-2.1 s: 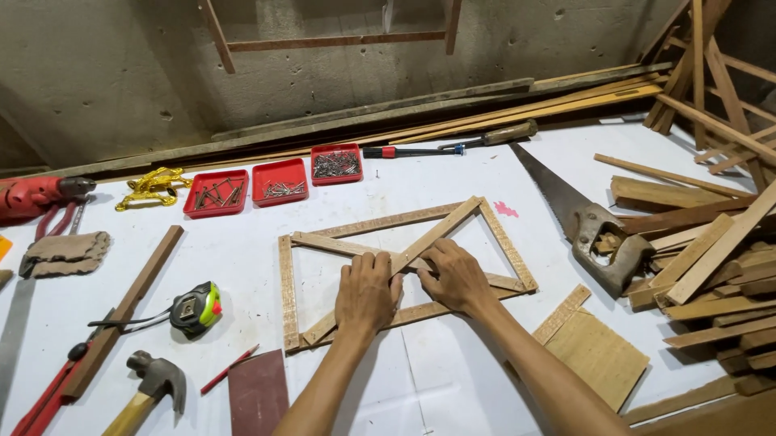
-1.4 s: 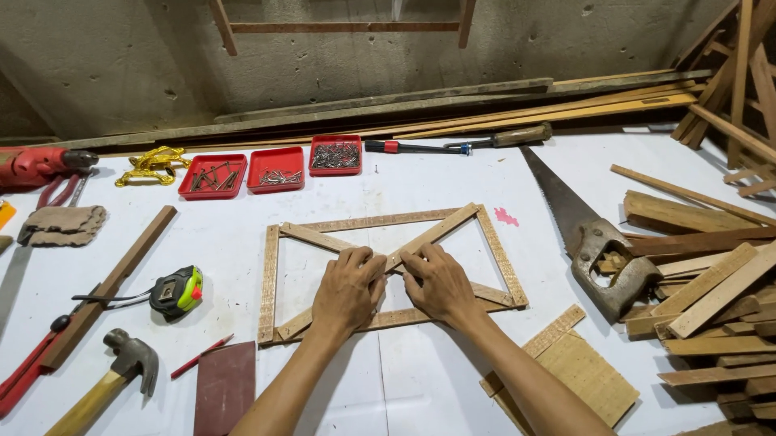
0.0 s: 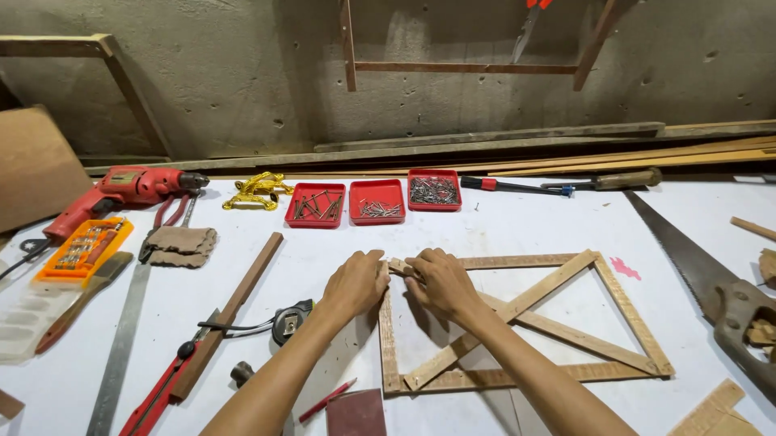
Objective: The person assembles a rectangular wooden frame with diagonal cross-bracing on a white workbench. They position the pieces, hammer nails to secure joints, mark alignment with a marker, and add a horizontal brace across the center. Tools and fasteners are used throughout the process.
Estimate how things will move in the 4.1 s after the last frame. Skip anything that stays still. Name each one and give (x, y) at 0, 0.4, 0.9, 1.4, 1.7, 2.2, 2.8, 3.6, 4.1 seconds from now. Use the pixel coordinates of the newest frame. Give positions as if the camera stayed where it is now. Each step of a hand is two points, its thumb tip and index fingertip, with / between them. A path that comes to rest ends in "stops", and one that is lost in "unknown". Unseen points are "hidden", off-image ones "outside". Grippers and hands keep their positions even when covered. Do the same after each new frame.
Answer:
cross-braced wooden frame: (510, 311) (510, 311) (510, 311) (510, 311) (498, 305) (511, 301) (499, 298) (497, 316) (493, 315)
left hand: (385, 273)/(379, 256) (387, 285)/(377, 263) (390, 284)/(377, 263) (396, 280)/(382, 269) (472, 335)/(449, 315) (487, 335)/(469, 329) (461, 366)/(473, 314) (510, 381)/(477, 328) (520, 403)/(499, 324)
right hand: (410, 279)/(411, 263) (405, 273)/(406, 265) (403, 273)/(401, 261) (430, 295)/(419, 266) (521, 312)/(521, 299) (551, 328)/(557, 319) (536, 321)/(539, 312) (563, 385)/(556, 328) (585, 375)/(580, 334)

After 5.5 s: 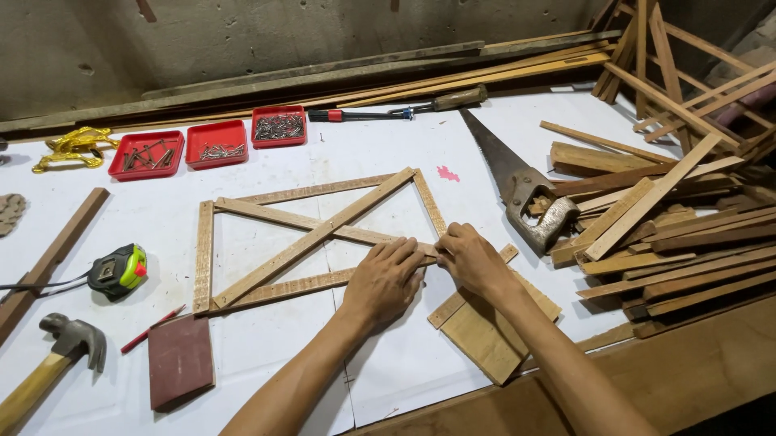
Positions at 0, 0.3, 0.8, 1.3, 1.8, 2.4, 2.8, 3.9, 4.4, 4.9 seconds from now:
cross-braced wooden frame: (325, 228) (321, 221) (327, 220) (333, 223) (353, 198) (352, 215) (332, 224) (333, 224) (329, 220) (329, 220)
left hand: (422, 274)/(419, 253) (385, 276)/(379, 262) (343, 280)/(328, 273) (290, 267)/(281, 269) (324, 266)/(318, 249) (295, 299)/(275, 254) (288, 302)/(279, 290) (302, 313)/(289, 267) (298, 274)/(274, 258) (310, 144)/(298, 133)
right hand: (437, 259)/(441, 252) (433, 259)/(439, 250) (408, 267)/(392, 237) (421, 253)/(401, 227) (331, 232)/(345, 230) (344, 249)/(355, 246) (330, 256)/(337, 250) (335, 254)/(338, 251) (336, 250)/(333, 232) (345, 137)/(343, 116)

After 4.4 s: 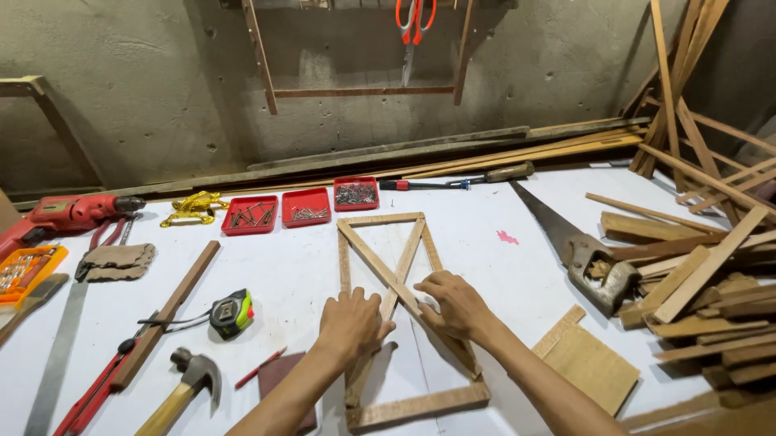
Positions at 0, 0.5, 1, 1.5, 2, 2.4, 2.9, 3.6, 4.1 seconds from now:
black brush with red collar: (422, 185) (422, 185) (422, 185) (419, 183) (416, 216) (403, 261) (362, 278) (286, 323) (292, 303)
left hand: (394, 327)/(369, 312) (394, 213)/(383, 204) (391, 184)/(388, 173) (396, 181)/(395, 160) (379, 233)/(373, 229) (358, 305)/(338, 302) (337, 336)/(325, 301) (328, 338)/(318, 335) (336, 307)/(339, 305)
right hand: (423, 306)/(419, 290) (423, 207)/(421, 190) (417, 186)/(417, 174) (420, 182)/(417, 176) (417, 216)/(413, 210) (403, 266)/(391, 259) (348, 292)/(334, 293) (374, 371)/(365, 301) (369, 379)/(369, 308)

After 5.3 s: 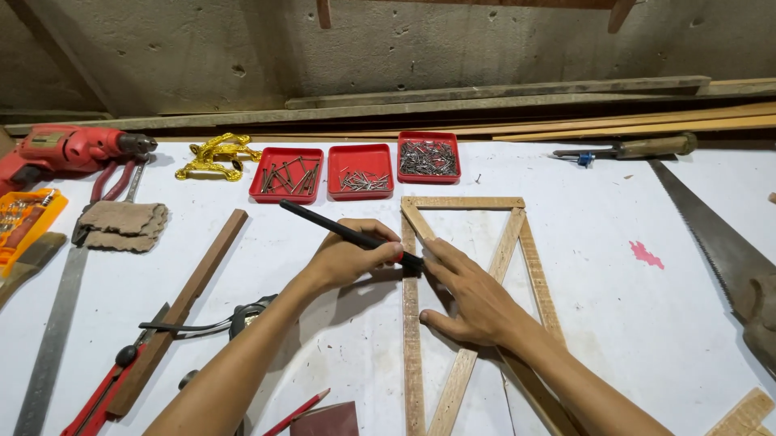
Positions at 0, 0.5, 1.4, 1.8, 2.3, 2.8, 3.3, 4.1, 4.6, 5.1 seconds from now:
black brush with red collar: (352, 235) (361, 212) (337, 213) (326, 278) (406, 331) (417, 319) (432, 317) (414, 318) (405, 313) (416, 317)
left hand: (399, 249)/(399, 247) (398, 217)/(393, 212) (375, 197)/(374, 190) (374, 265)/(372, 252) (454, 329)/(451, 324) (460, 317)/(465, 315) (479, 321)/(479, 319) (465, 324)/(470, 325) (451, 292)/(449, 285) (465, 321)/(462, 319)
right hand: (424, 317)/(426, 257) (425, 316)/(429, 257) (422, 313)/(424, 261) (430, 302)/(433, 274) (506, 362)/(496, 330) (510, 360)/(498, 322) (504, 353)/(496, 338) (501, 359)/(494, 318) (498, 356)/(497, 317) (495, 355)/(492, 315)

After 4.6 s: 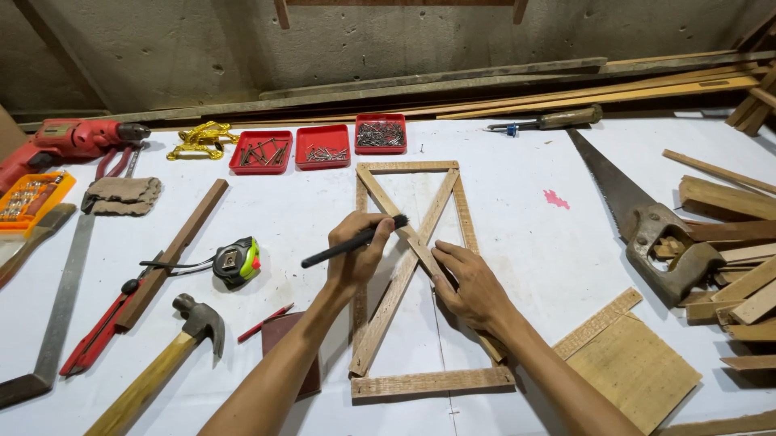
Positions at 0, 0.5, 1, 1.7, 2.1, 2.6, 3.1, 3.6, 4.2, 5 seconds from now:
black brush with red collar: (355, 242) (368, 251) (367, 255) (341, 237) (354, 257) (471, 264) (472, 232) (451, 128) (445, 124) (447, 122)
left hand: (389, 221)/(390, 220) (407, 250)/(407, 252) (401, 259)/(401, 260) (380, 227)/(383, 233) (393, 253)/(399, 255) (483, 289)/(467, 294) (470, 239)/(469, 229) (437, 129)/(447, 122) (438, 126)/(440, 123) (414, 172)/(415, 163)
right hand: (436, 278)/(437, 251) (434, 278)/(433, 250) (434, 280)/(429, 252) (432, 280)/(429, 250) (408, 288)/(407, 248) (518, 299)/(532, 290) (519, 252)/(526, 242) (490, 140)/(490, 125) (465, 150)/(468, 121) (460, 186)/(453, 165)

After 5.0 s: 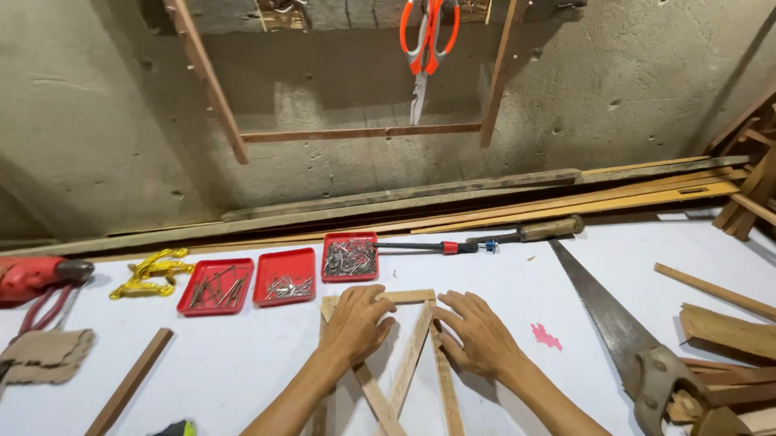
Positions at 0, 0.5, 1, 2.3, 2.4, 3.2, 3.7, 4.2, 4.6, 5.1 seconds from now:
cross-braced wooden frame: (390, 420) (390, 420) (390, 420) (395, 402) (395, 393) outside outside outside outside outside
left hand: (390, 322)/(390, 312) outside outside outside outside outside outside outside outside outside
right hand: (443, 337)/(434, 310) outside outside outside outside outside/(475, 434) outside/(453, 423) outside outside outside

